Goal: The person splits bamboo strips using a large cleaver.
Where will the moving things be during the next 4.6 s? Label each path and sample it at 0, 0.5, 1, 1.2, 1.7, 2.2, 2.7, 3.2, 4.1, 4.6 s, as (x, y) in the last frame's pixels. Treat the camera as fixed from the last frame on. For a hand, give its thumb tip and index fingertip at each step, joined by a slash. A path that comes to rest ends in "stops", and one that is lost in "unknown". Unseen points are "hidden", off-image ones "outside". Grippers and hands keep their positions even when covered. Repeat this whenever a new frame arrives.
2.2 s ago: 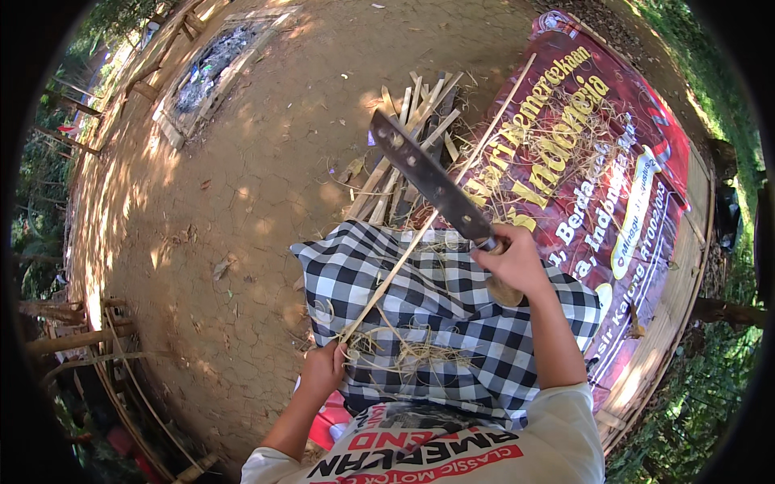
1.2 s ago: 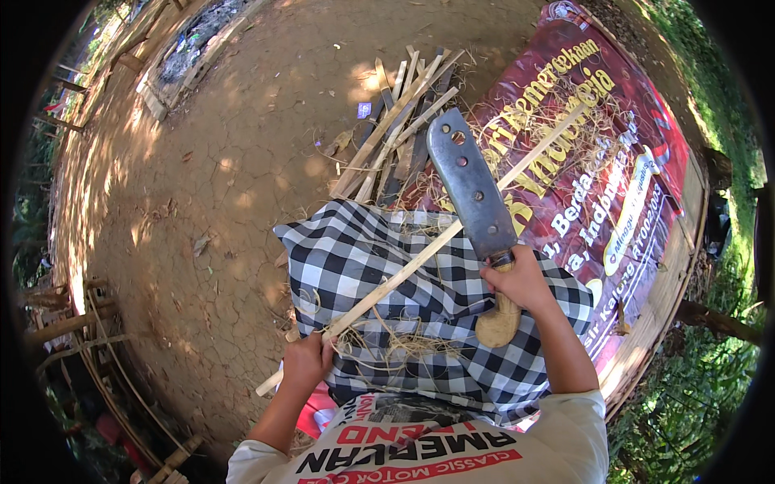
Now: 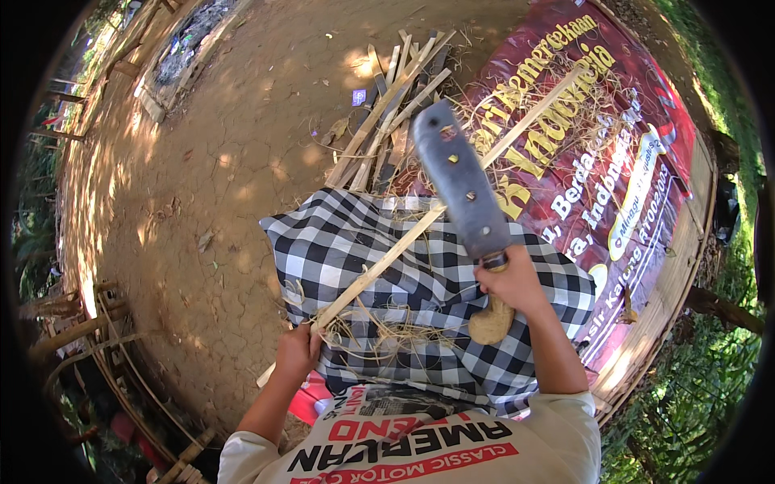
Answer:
large cleaver with wooden handle: (473, 208) (475, 209) (473, 206) (469, 207) (458, 214) (411, 244) (432, 214) (394, 260) (397, 253) (409, 231)
long thin bamboo strip: (431, 217) (432, 218) (427, 217) (429, 217) (420, 220) (428, 212) (411, 216) (422, 212) stops
right hand: (482, 268)/(487, 265) (483, 271)/(488, 267) (473, 273)/(479, 267) (477, 270)/(482, 266) (459, 282)/(464, 276) (443, 305)/(444, 297) (437, 291)/(436, 282) (431, 312)/(439, 297) (431, 312)/(433, 298) (441, 295)/(446, 281)

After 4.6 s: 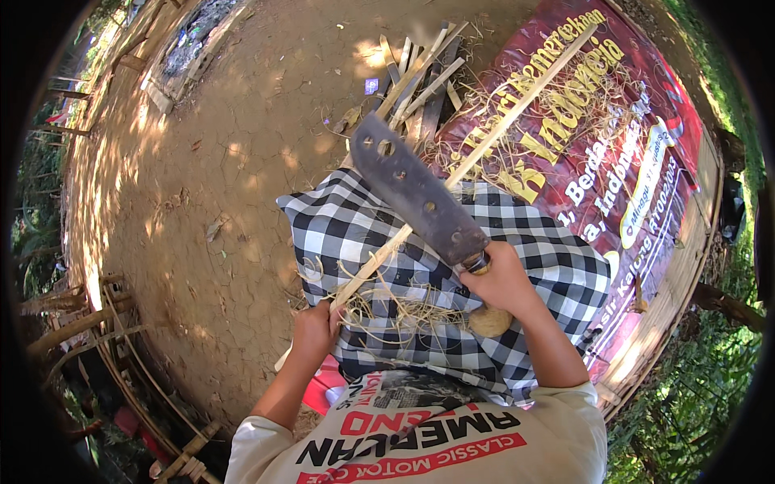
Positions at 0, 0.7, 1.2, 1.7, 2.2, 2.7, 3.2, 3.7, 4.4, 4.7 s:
large cleaver with wooden handle: (430, 211) (419, 231) (402, 237) (462, 219) (522, 180) (515, 197) (526, 190) (496, 206) (495, 198) (512, 195)
long thin bamboo strip: (436, 198) (435, 194) (424, 192) (418, 180) (452, 177) (446, 218) stops
left hand: (343, 309)/(328, 318) (342, 306)/(329, 315) (337, 305)/(329, 316) (325, 293)/(330, 325) (325, 300)/(311, 321) (325, 299)/(306, 309) stops
right hand: (462, 275)/(466, 261) (447, 292)/(452, 282) (439, 294)/(439, 276) (454, 288)/(461, 283) (513, 246)/(520, 246) (511, 261)/(517, 259) (521, 256)/(525, 255) (497, 268)/(502, 265) (498, 265)/(502, 263) (507, 260)/(511, 260)

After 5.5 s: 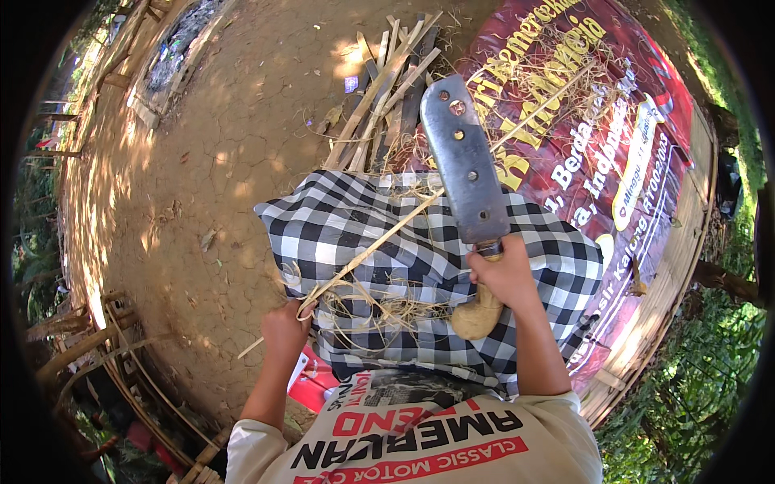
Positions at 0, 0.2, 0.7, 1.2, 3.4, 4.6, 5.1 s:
large cleaver with wooden handle: (471, 186) (434, 208) (427, 207) (403, 225) (394, 248) (387, 241) (403, 231)
right hand: (470, 256)/(473, 254) (453, 276)/(461, 268) (444, 276)/(450, 268) (430, 293)/(430, 284) (426, 318)/(424, 308) (419, 305)/(417, 294) (421, 298)/(423, 290)

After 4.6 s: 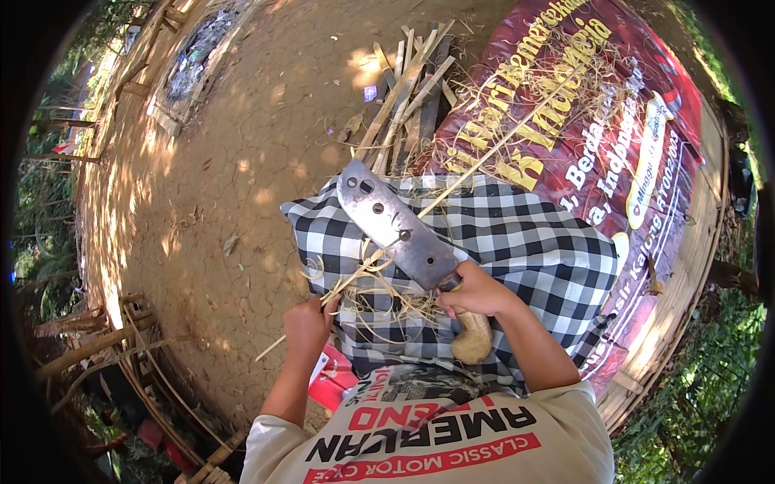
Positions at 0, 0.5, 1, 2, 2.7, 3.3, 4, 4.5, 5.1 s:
large cleaver with wooden handle: (408, 240) (423, 229) (405, 241) (423, 229) (467, 194) (423, 235) (420, 236) (455, 206) (415, 241)
long thin bamboo strip: (430, 207) (436, 199) (425, 205) (400, 220) (424, 206) (430, 206) (431, 197) (419, 208) (421, 202)
left hand: (337, 298)/(321, 309) (339, 297)/(323, 308) (339, 297)/(324, 308) (323, 317)/(307, 322) (336, 304)/(323, 314) stops
right hand: (439, 301)/(436, 291) (441, 293)/(442, 287) (437, 304)/(437, 295) (443, 289)/(443, 282) (475, 260)/(481, 257) (455, 302)/(454, 291) (444, 305)/(441, 288) (464, 280)/(466, 276) (444, 306)/(441, 293)

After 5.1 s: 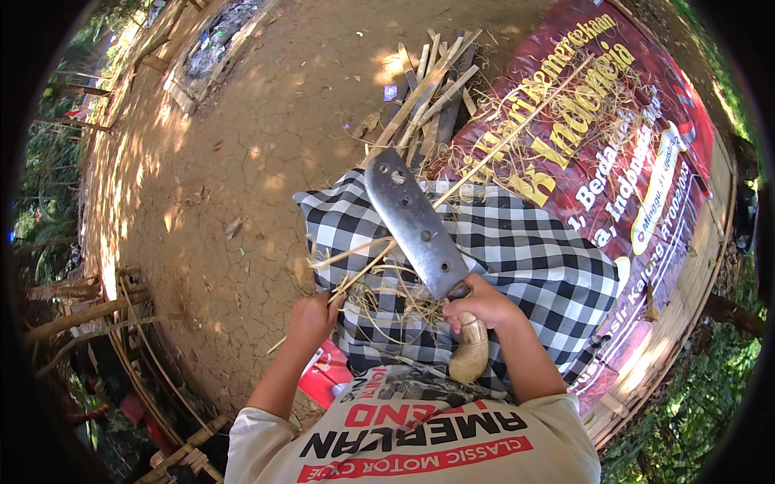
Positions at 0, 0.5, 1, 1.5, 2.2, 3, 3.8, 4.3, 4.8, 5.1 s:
large cleaver with wooden handle: (425, 243) (408, 251) (406, 237) (598, 238) (629, 267) (652, 231) (644, 160) (537, 228) (440, 256) (513, 166)
long thin bamboo strip: (434, 206) (430, 213) (415, 206) (563, 102) (452, 73) (436, 282) (451, 168) (441, 166) (450, 161) (465, 193)
left hand: (344, 297)/(328, 308) (346, 296)/(329, 307) (347, 291)/(335, 304) (484, 188)/(472, 220) (555, 174)/(564, 196) (454, 389)/(468, 355) (344, 305)/(341, 310) (380, 280)/(376, 291) (396, 291)/(396, 287) (388, 318)/(382, 322)
right hand: (448, 310)/(446, 298) (442, 317)/(441, 308) (430, 306)/(430, 295) (543, 292)/(550, 291) (574, 294)/(579, 295) (608, 257)/(615, 255) (638, 218)/(646, 210) (597, 238)/(606, 222) (494, 273)/(499, 248) (552, 205)/(560, 190)

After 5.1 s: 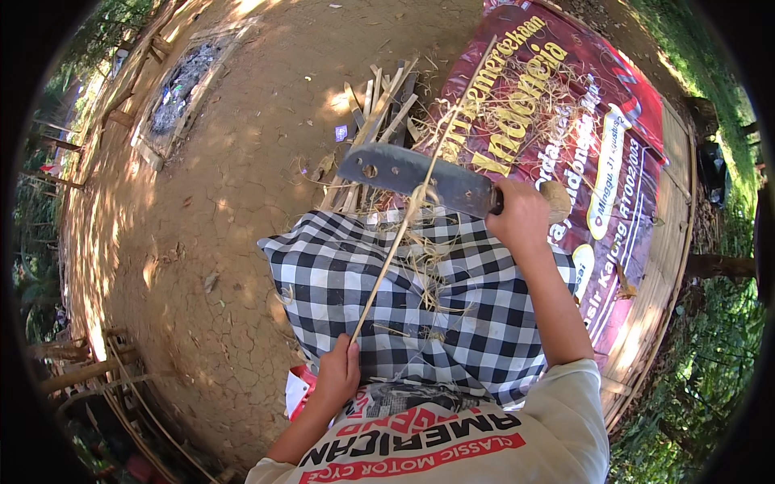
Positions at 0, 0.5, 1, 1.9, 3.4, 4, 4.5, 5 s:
large cleaver with wooden handle: (446, 184) (441, 197) (445, 167) (450, 126) (543, 149) (486, 168) (386, 225) (525, 138)
long thin bamboo strip: (408, 218) (403, 208) (397, 200) (381, 188) (353, 165) (399, 156) (410, 162) (364, 151)
left hand: (355, 342)/(352, 347) (329, 353)/(326, 359) (325, 354)/(322, 357) (292, 347)/(291, 336) (274, 287)/(272, 296) (317, 304)/(319, 323) (319, 364)/(314, 364) (293, 374)/(291, 368)
right hand: (489, 212)/(494, 197) (478, 209)/(486, 197) (487, 201)/(493, 193) (491, 137)/(495, 131) (517, 184)/(522, 187) (464, 217)/(477, 212) (439, 236)/(457, 219) (467, 183)/(482, 192)

